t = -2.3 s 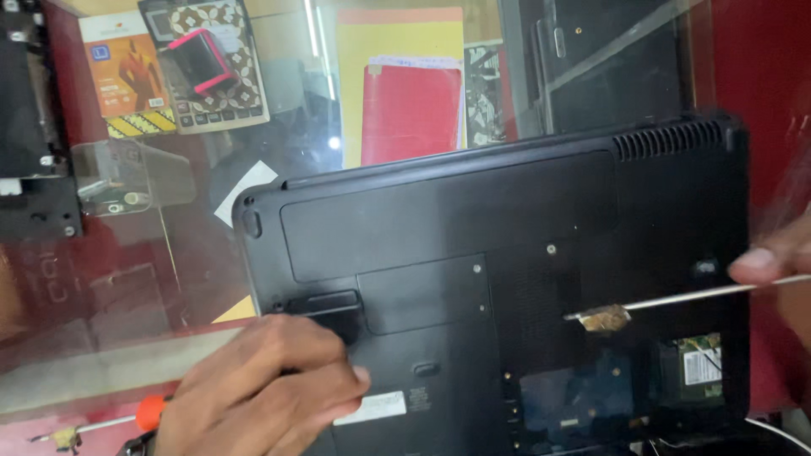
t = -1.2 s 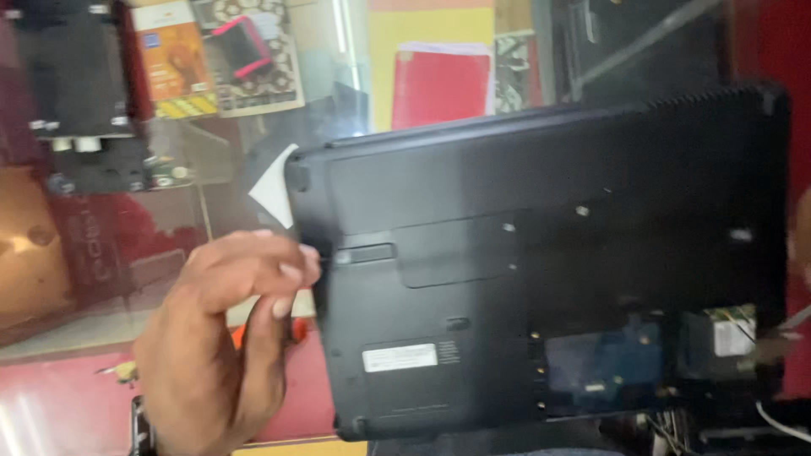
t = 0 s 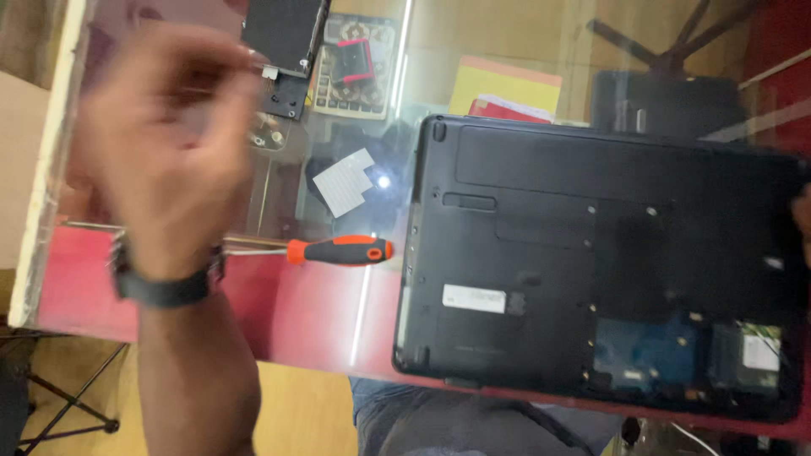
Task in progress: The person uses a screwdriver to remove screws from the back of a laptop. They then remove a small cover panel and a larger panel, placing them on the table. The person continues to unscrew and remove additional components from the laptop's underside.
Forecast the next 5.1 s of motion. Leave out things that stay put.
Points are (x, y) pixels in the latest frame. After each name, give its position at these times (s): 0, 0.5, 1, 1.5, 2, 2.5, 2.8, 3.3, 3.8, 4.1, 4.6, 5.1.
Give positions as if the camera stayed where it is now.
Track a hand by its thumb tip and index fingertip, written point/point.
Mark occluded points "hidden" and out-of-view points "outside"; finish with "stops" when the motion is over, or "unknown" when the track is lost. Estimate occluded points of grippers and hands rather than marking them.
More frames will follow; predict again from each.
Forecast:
left hand: (244, 74)/(249, 75) (396, 177)/(384, 164) (290, 106)/(295, 94) (304, 133)/(290, 124) (276, 101)/(262, 107) (273, 116)/(257, 100) (277, 145)/(268, 140) (295, 125)/(268, 127) (243, 57)/(233, 69) (301, 104)/(280, 101) (309, 119)/(289, 113) (343, 114)/(336, 120)

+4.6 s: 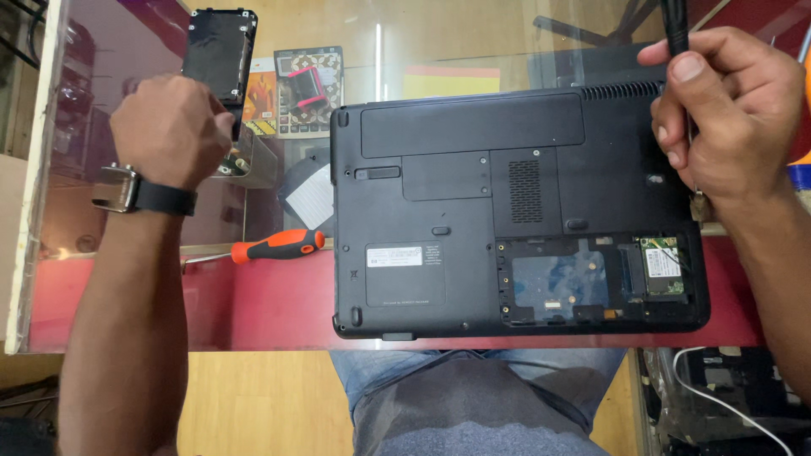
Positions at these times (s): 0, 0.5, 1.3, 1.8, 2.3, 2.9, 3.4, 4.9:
long screwdriver with black and blue handle: (678, 61) (676, 61) (721, 44) (760, 73) (748, 73) (691, 77) (680, 86) (675, 89)
hard drive in metal caddy: (217, 54) (217, 54) (212, 52) (188, 54) (251, 75) (409, 127) (552, 233) (581, 272)
left hand: (234, 126)/(215, 125) (253, 111)/(250, 119) (245, 79)/(204, 69) (209, 107)/(211, 95) unknown
right hand: (676, 57)/(652, 66) (676, 58)/(652, 66) (724, 35)/(680, 45) (759, 20)/(718, 39) (746, 20)/(699, 39) (689, 82)/(687, 91) (678, 93)/(682, 71) (682, 97)/(678, 73)

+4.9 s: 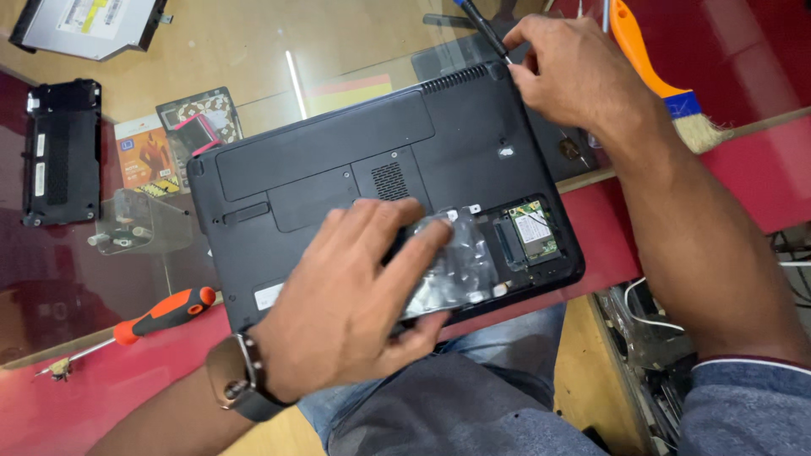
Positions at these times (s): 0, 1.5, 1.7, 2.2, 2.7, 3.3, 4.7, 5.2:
long screwdriver with black and blue handle: (511, 66) (511, 67) (510, 66) (511, 66) (512, 68) (511, 69) hidden (523, 117)
hard drive in metal caddy: (444, 263) (475, 260) (476, 256) (465, 263) (475, 264) (465, 275) (451, 279) (451, 279)
left hand: (442, 322)/(445, 234) (488, 323)/(488, 252) (487, 317)/(500, 263) (423, 338)/(435, 273) (490, 326)/(513, 263) (428, 272)/(499, 262) (425, 331)/(405, 305) (420, 338)/(417, 313)

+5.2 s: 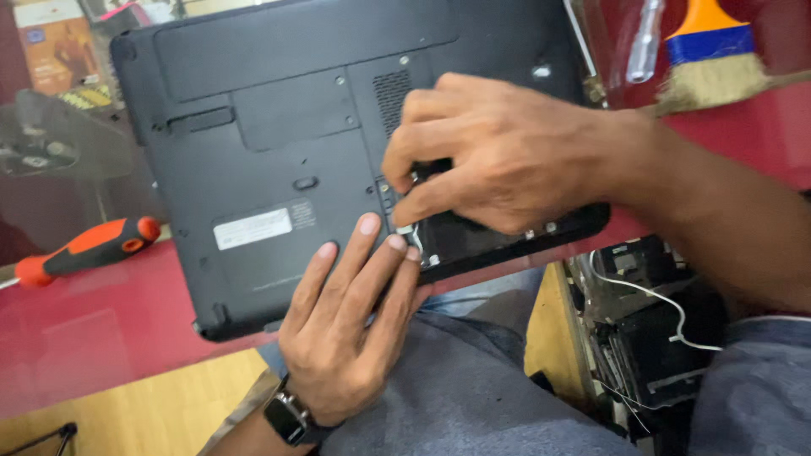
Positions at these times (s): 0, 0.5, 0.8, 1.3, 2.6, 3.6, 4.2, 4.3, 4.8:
long screwdriver with black and blue handle: (577, 28) (577, 28) (577, 28) (577, 28) (746, 164) (647, 208) (726, 193) (743, 192) (743, 170)
left hand: (427, 294)/(423, 264) (417, 274)/(423, 265) (420, 289)/(421, 263) (433, 297)/(416, 255) (469, 340)/(446, 274) outside outside outside outside
right hand: (424, 182)/(407, 227) (411, 179)/(433, 217) (417, 185)/(417, 228) (772, 30)/(778, 33) (587, 280)/(581, 270) (662, 216)/(637, 193) (698, 205)/(669, 180) (729, 203)/(701, 176) (729, 174)/(712, 153)

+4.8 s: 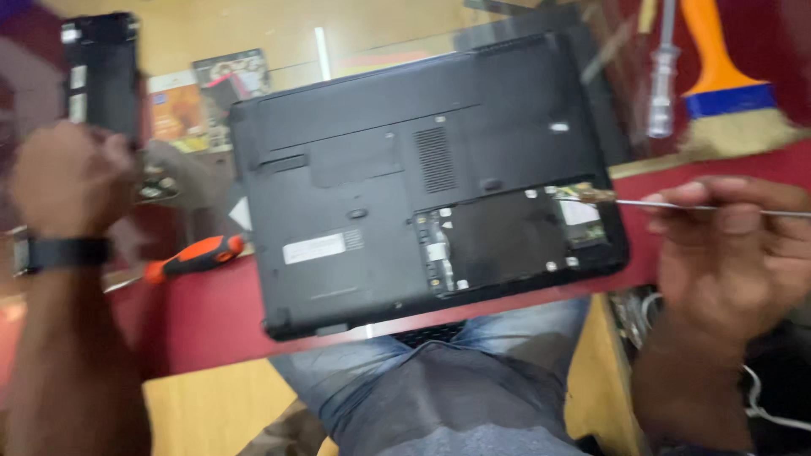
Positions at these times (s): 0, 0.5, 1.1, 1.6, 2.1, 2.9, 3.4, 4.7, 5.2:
long screwdriver with black and blue handle: (748, 210) (710, 201) (749, 200) (774, 205) (779, 191) (784, 165) (725, 157) (656, 175) (662, 179)
left hand: (116, 150)/(119, 166) (113, 136)/(117, 153) (185, 145)/(193, 136) (186, 139)/(187, 129) (184, 109)/(187, 112) (331, 126)/(323, 117) (375, 133)/(383, 154) (414, 175)/(423, 178) (423, 198)/(428, 194)
right hand: (740, 215)/(726, 195) (722, 207)/(704, 183) (728, 202)/(711, 185) (736, 203)/(712, 187) (743, 189)/(720, 174) (748, 168)/(728, 138) (662, 161)/(686, 150) (585, 170)/(599, 170) (588, 183)/(602, 173)

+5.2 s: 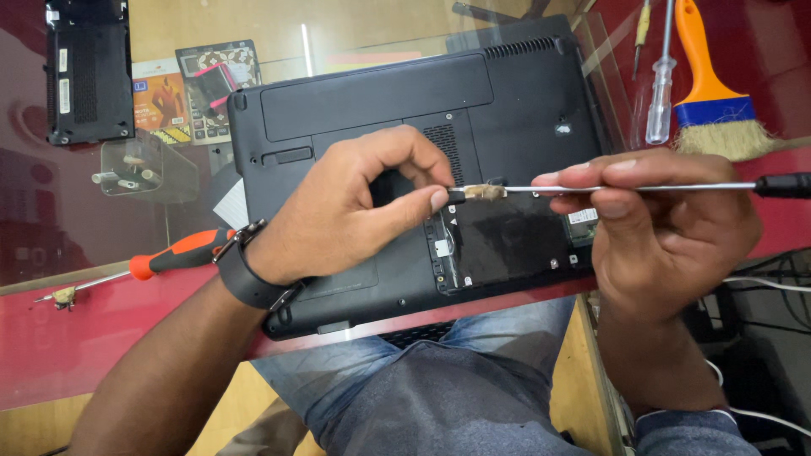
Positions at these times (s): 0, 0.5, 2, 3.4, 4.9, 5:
long screwdriver with black and blue handle: (691, 187) (728, 170) (761, 92) (675, 84) (758, 129) (746, 131)
left hand: (444, 199)/(448, 195) (478, 218)/(486, 219) (525, 255)/(540, 221) (520, 256)/(541, 218) (329, 112)/(309, 117) (226, 108)/(211, 116)
right hand: (611, 189)/(621, 180) (641, 185)/(639, 168) (685, 114)/(693, 99) (599, 121)/(642, 145) (736, 137)/(718, 126) (726, 136)/(711, 126)

